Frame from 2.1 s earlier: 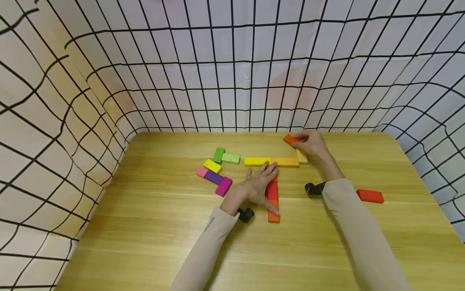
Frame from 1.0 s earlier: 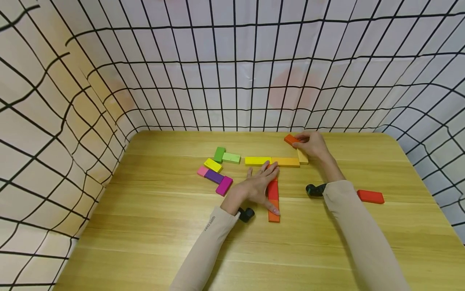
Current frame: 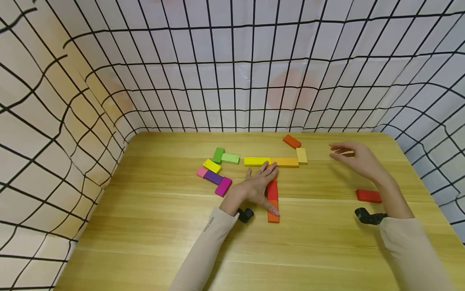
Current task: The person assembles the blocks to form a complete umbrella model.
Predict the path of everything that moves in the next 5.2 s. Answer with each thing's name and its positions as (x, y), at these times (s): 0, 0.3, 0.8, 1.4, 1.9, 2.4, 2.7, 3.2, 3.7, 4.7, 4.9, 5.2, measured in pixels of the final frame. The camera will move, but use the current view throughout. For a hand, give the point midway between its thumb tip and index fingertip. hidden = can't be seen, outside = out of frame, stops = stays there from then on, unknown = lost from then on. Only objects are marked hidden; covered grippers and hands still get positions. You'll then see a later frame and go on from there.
red block: (369, 196) (369, 196) (368, 195) (366, 193) (362, 191) (339, 164) (311, 144) (285, 129) (276, 133) stops
right hand: (332, 150) (347, 166) (364, 189) (365, 191) (362, 189) (339, 164) (312, 144) (286, 130) (277, 132) stops

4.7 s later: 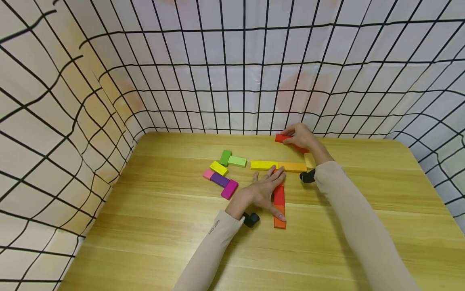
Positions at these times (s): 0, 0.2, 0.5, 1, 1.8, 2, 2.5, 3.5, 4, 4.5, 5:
light green block: (238, 162) (238, 162) (238, 162) (238, 162) (238, 162) (238, 162) (238, 162) (240, 162) (254, 147) (256, 147) (264, 144)
right hand: (284, 138) (285, 138) (285, 138) (299, 136) (310, 153) stops

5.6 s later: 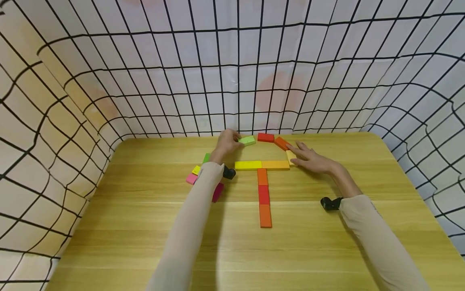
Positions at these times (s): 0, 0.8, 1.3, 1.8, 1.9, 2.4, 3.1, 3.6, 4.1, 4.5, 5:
left hand: (246, 141) (248, 143) (247, 141) (247, 140) (248, 139) (247, 139) (247, 139) (239, 145) (213, 159) (216, 160) (220, 159)

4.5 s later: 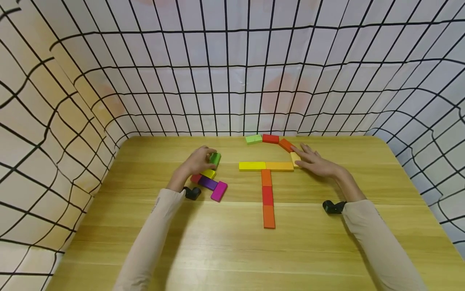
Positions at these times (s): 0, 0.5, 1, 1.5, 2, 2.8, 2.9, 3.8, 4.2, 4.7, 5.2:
dark green block: (215, 160) (219, 158) (234, 150) (239, 151) (241, 150) stops
magenta block: (219, 192) (219, 192) (219, 192) (219, 192) (219, 192) (219, 192) (219, 192) (219, 192) (219, 192) (220, 191) (223, 180)
left hand: (220, 159) (224, 159) (239, 150) (241, 151) (242, 151) (243, 152) (244, 151) (231, 156) (227, 179) (226, 192) (229, 179)

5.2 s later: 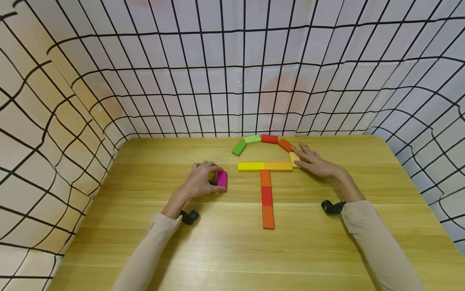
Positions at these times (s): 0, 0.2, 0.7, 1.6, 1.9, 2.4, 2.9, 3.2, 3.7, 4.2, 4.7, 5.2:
magenta block: (222, 180) (222, 180) (225, 174) (232, 161) stops
short yellow block: (212, 175) (212, 175) (212, 175) (212, 175) (212, 175) (212, 175) (212, 175) (212, 175) (212, 175) (212, 175) (202, 174) (204, 178)
left hand: (228, 180) (227, 181) (229, 174) (236, 161) (236, 161) (237, 162) (237, 161) (237, 161) (236, 161) (219, 170) (208, 172) (212, 175)

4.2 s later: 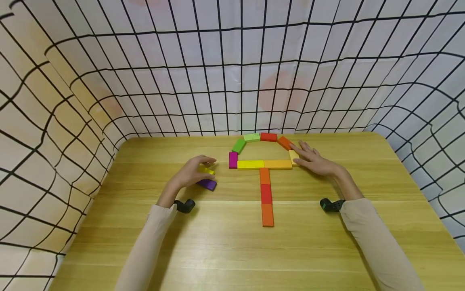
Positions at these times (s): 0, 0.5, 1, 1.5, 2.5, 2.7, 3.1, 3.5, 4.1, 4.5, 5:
short yellow block: (207, 171) (200, 173) (202, 177) (204, 176) (243, 228) (247, 235) (249, 240) (254, 241) stops
left hand: (218, 168) (208, 171) (211, 174) (211, 172) (248, 223) (252, 231) (252, 238) (258, 241) stops

